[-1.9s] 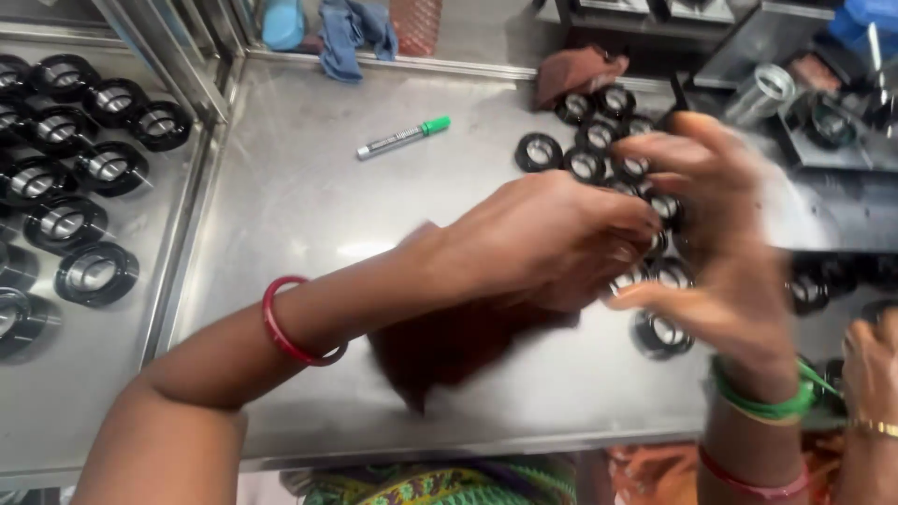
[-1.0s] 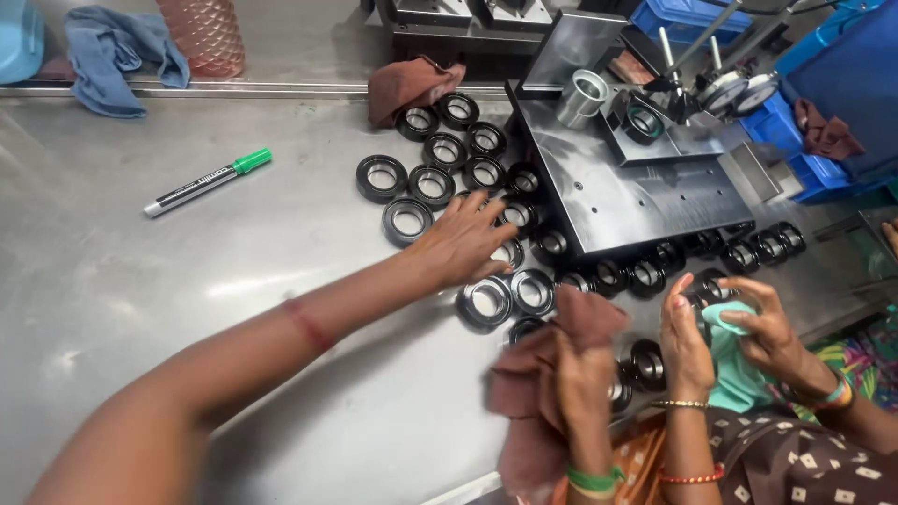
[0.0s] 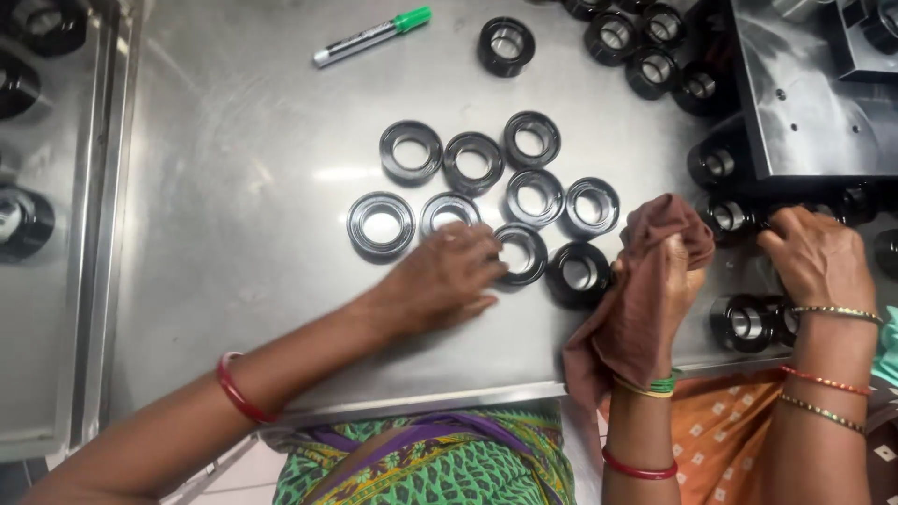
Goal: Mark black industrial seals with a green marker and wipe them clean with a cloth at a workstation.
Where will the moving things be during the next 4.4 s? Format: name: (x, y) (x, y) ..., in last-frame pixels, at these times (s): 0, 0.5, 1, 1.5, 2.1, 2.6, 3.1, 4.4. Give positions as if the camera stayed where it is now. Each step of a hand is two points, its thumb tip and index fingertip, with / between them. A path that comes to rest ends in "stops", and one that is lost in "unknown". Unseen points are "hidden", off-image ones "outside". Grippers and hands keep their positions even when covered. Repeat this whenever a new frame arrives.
brown wiping cloth: (634, 295) (526, 334) (459, 374) (454, 391) (441, 326) (456, 300) (518, 353) (421, 394)
black ring seal: (516, 254) (453, 321) (411, 311) (431, 325) (403, 287) (385, 297) (222, 274) (118, 204)
black ring seal: (380, 224) (380, 224) (380, 224) (380, 224) (380, 224) (380, 224) (380, 224) (398, 351)
left hand: (494, 297)/(498, 259) (447, 264)/(457, 296) (391, 271)/(410, 297) (431, 280)/(444, 289) (379, 252)/(428, 255) (401, 304)/(429, 297) (271, 297)/(243, 278) (360, 292)/(400, 302)
right hand: (658, 233)/(654, 226) (512, 326)/(506, 322) (447, 342)/(430, 323) (468, 284)/(439, 291) (405, 347)/(420, 322) (420, 297)/(438, 257) (501, 301)/(510, 279) (444, 290)/(411, 303)

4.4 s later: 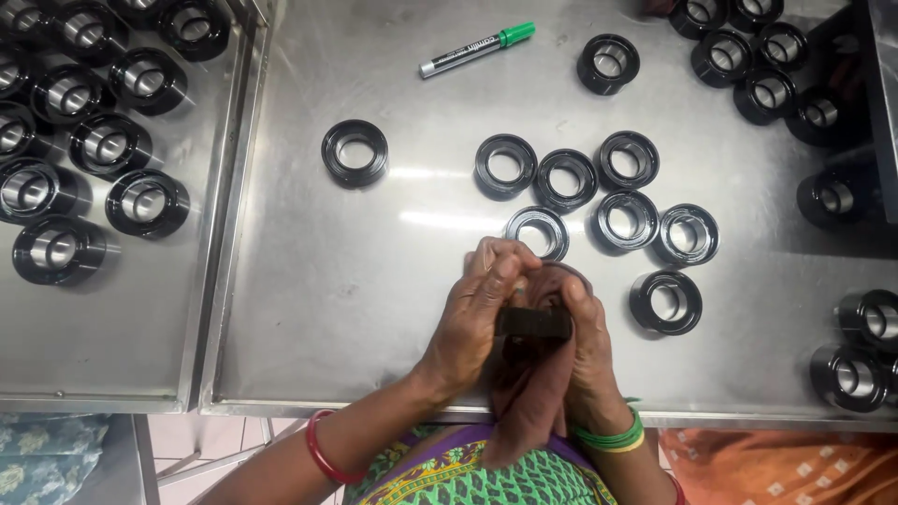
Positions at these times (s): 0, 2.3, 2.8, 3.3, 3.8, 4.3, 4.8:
brown wiping cloth: (533, 372) hidden (534, 370) (522, 377) (588, 365) (704, 388) (543, 307)
black ring seal: (533, 323) (288, 221) stops
black ring seal: (536, 234) (501, 284) (542, 332) (513, 313) (466, 323) (362, 199) (362, 199)
black ring seal: (505, 166) (505, 166) (505, 166) (505, 166) (505, 166) (505, 166) (504, 281)
left hand: (506, 259)/(533, 277) (491, 238)/(507, 266) (538, 282)/(538, 299) (473, 255)/(508, 272) (451, 252)/(517, 280) (464, 220)/(462, 183) (479, 235)/(481, 261)

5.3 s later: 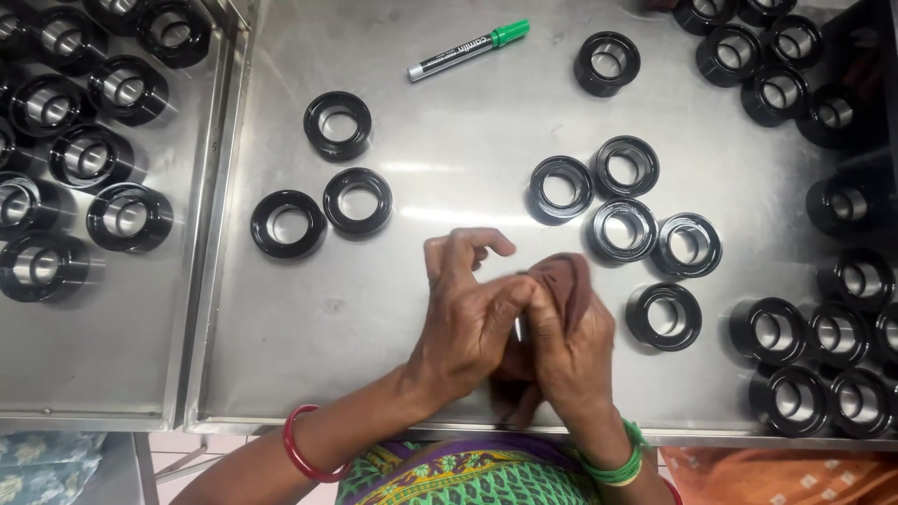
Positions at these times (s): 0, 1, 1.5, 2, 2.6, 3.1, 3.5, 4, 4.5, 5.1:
brown wiping cloth: (550, 316) (514, 357) (692, 390) (586, 294) (543, 362) (580, 355) (591, 365) (755, 420) (600, 325) (541, 409)
black ring seal: (516, 330) (505, 299) (418, 139) stops
black ring seal: (558, 189) (558, 189) (558, 189) (549, 267) (537, 336) (553, 307) (586, 312) (478, 185) stops
black ring seal: (664, 316) (664, 316) (664, 316) (664, 316) (664, 316) (664, 316) (664, 316) (651, 315) (550, 293) (575, 359)
left hand: (520, 286)/(522, 295) (481, 239)/(539, 259) (459, 187)/(461, 148) (536, 225)/(523, 253) (505, 270)/(529, 283) (511, 253)/(548, 272) (563, 280)/(576, 278) (610, 338)/(624, 305) (528, 237)/(527, 277) (546, 276)/(566, 281)
right hand: (543, 290)/(534, 287) (495, 373)/(510, 354) (723, 375)/(732, 366) (574, 309)/(581, 295) (572, 290)/(545, 283) (580, 308)/(578, 296) (599, 371)/(624, 359) (795, 405)/(832, 394) (568, 332)/(579, 310) (603, 300)/(558, 306)

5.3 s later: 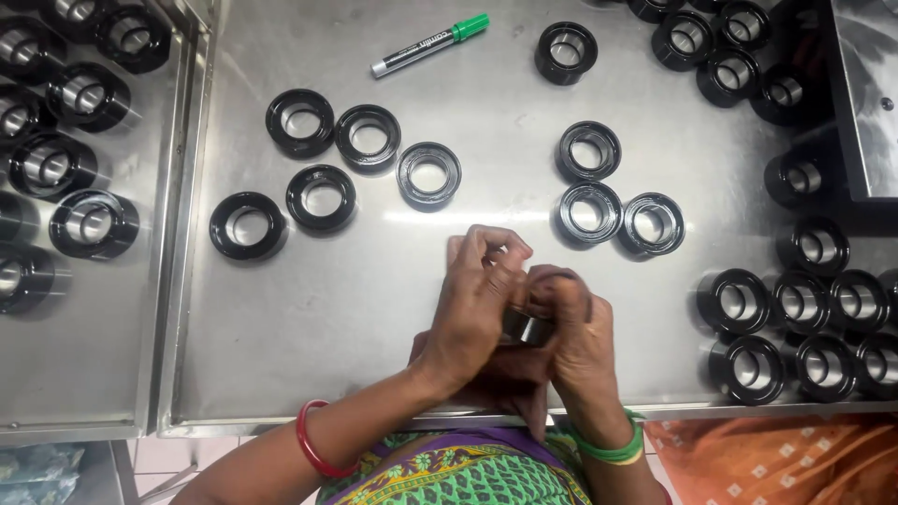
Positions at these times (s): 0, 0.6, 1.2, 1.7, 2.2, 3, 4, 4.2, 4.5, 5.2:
brown wiping cloth: (516, 365) (600, 339) (589, 308) (564, 322) (517, 360) (592, 321) (524, 336) (512, 368) (516, 349) (648, 370)
black ring seal: (526, 325) (473, 163) (401, 128) stops
black ring seal: (588, 213) (588, 213) (583, 255) (524, 283) (535, 322) (483, 130) (468, 124) stops
black ring seal: (588, 151) (588, 151) (588, 151) (588, 151) (588, 151) (588, 151) (484, 281) (509, 344) (525, 326) (507, 211)
left hand: (513, 254)/(526, 259) (513, 186)/(506, 153) (590, 232)/(581, 253) (516, 249)/(514, 271) (527, 256)/(533, 277) (513, 162)/(526, 122) (475, 247)/(488, 279) (496, 272)/(508, 285) (504, 249)/(523, 264) (524, 241)/(523, 200)
right hand: (559, 280)/(526, 284) (680, 304)/(664, 308) (608, 285)/(625, 262) (540, 290)/(535, 277) (556, 274)/(534, 273) (668, 287)/(666, 284) (507, 300)/(509, 277) (530, 294)/(511, 276) (544, 281)/(521, 275) (741, 352)/(734, 344)

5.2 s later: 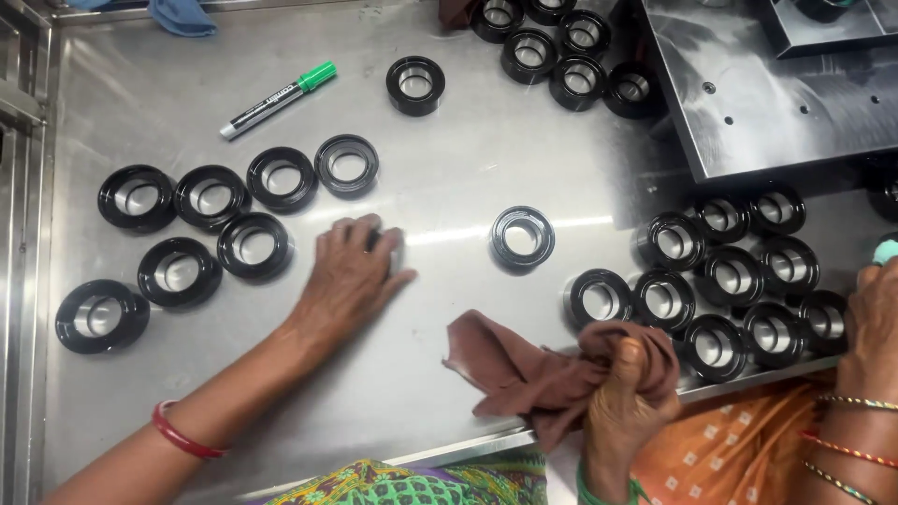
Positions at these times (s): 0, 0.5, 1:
brown wiping cloth: (547, 376) (520, 358) (420, 391)
black ring seal: (379, 250) (316, 229) (316, 229)
black ring seal: (521, 237) (494, 252) (387, 306)
left hand: (411, 273)/(403, 232) (517, 291)/(504, 263) (368, 261)/(391, 302)
right hand: (619, 342)/(617, 333) (543, 311)/(567, 292) (407, 355)/(415, 323)

